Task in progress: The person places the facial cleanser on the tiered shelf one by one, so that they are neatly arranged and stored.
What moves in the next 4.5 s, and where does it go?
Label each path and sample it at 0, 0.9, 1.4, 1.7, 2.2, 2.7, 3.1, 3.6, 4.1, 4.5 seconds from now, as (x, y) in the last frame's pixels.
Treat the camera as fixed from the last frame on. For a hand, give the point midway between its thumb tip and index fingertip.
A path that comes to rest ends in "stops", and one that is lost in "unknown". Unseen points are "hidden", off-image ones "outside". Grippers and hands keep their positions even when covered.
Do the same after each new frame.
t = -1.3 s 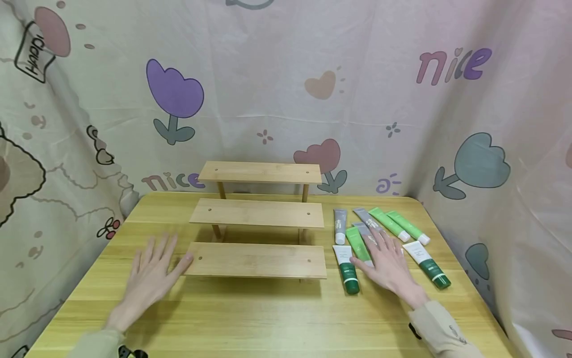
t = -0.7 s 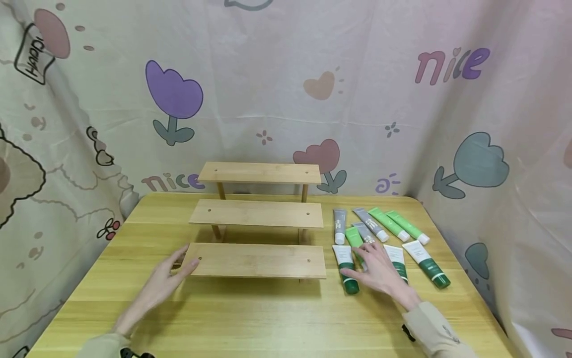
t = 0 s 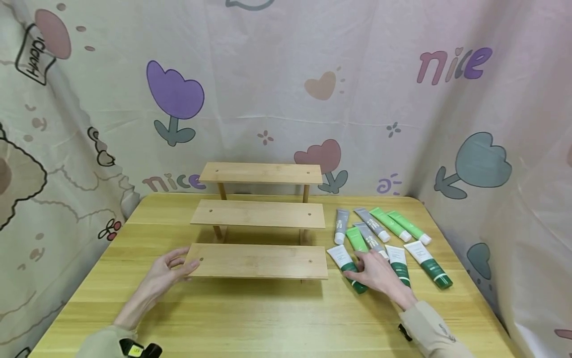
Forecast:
white and dark green cleanser tube: (348, 268) (350, 263) (352, 251) (350, 242) (349, 227) (346, 209) (336, 194) (320, 180) (299, 168) (283, 158)
right hand: (347, 275) (349, 265) (351, 255) (351, 248) (348, 234) (342, 214) (329, 201) (312, 188) (291, 174) (276, 163)

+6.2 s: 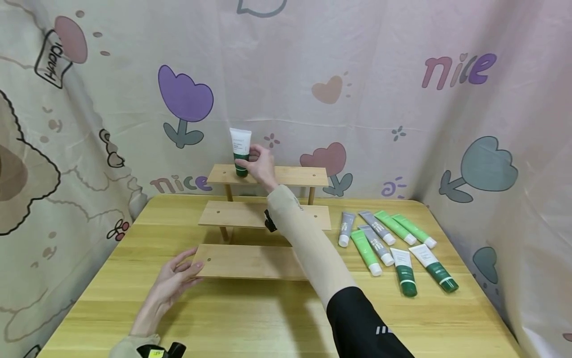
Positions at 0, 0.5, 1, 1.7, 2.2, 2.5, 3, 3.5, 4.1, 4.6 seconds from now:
right hand: (232, 155) (228, 155) (230, 157) (277, 173) (338, 212) (349, 230) (343, 239) (338, 243) stops

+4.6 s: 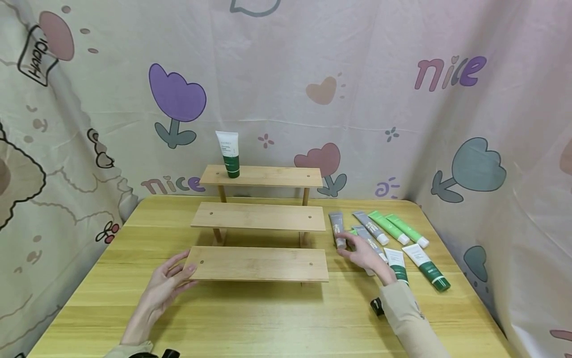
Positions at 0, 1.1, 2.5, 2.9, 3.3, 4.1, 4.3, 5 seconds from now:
gray cleanser tube: (338, 230) (339, 235) (338, 235) (338, 235) (338, 235) (339, 230) (340, 228) (342, 215)
right hand: (333, 244) (339, 249) (335, 240) (335, 240) (337, 238) (338, 236) (338, 235) (337, 225)

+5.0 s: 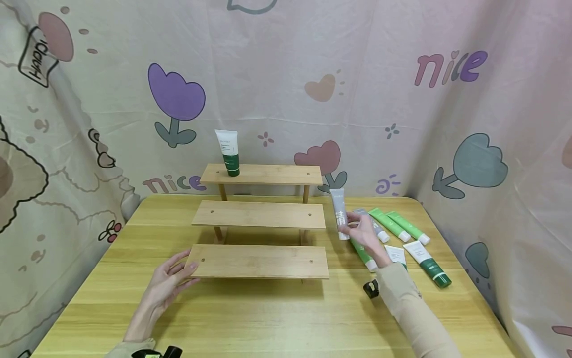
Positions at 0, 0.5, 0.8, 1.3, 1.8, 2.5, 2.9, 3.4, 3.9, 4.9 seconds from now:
gray cleanser tube: (341, 213) (340, 201) (338, 194) (327, 179) (310, 168) (284, 154) (275, 152) (269, 152) stops
right hand: (337, 223) (336, 212) (332, 206) (321, 189) (302, 177) (276, 163) (267, 162) (261, 161) (258, 161) (263, 162)

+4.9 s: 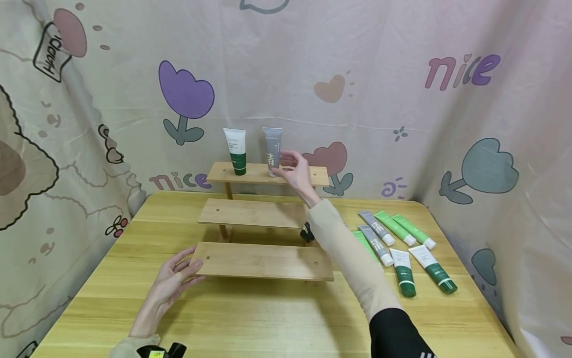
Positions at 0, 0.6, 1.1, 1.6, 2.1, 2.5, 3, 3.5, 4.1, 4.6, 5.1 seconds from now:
light green cleanser tube: (365, 245) (365, 245) (365, 245) (365, 245) (366, 253) (363, 252) (363, 255) (362, 255) (362, 251) (363, 242) (360, 232)
right hand: (270, 161) (325, 197) (356, 238) (362, 255) (361, 257) (360, 257) (360, 256) (359, 256) (359, 253) (358, 245) (353, 234)

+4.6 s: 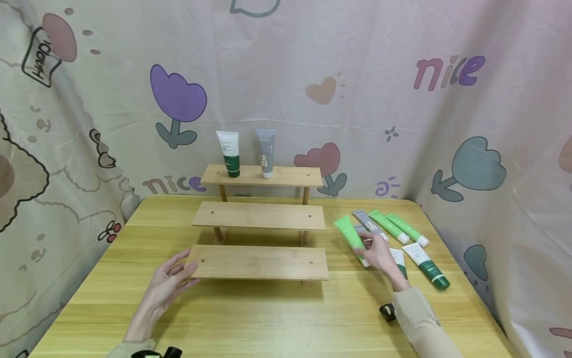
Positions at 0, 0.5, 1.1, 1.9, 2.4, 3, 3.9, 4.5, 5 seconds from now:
light green cleanser tube: (353, 240) (349, 229) (340, 214) (332, 192) (327, 180) (316, 168) (305, 158) (301, 154) (301, 153)
right hand: (352, 244) (347, 233) (336, 217) (327, 195) (321, 184) (311, 171) (299, 160) stops

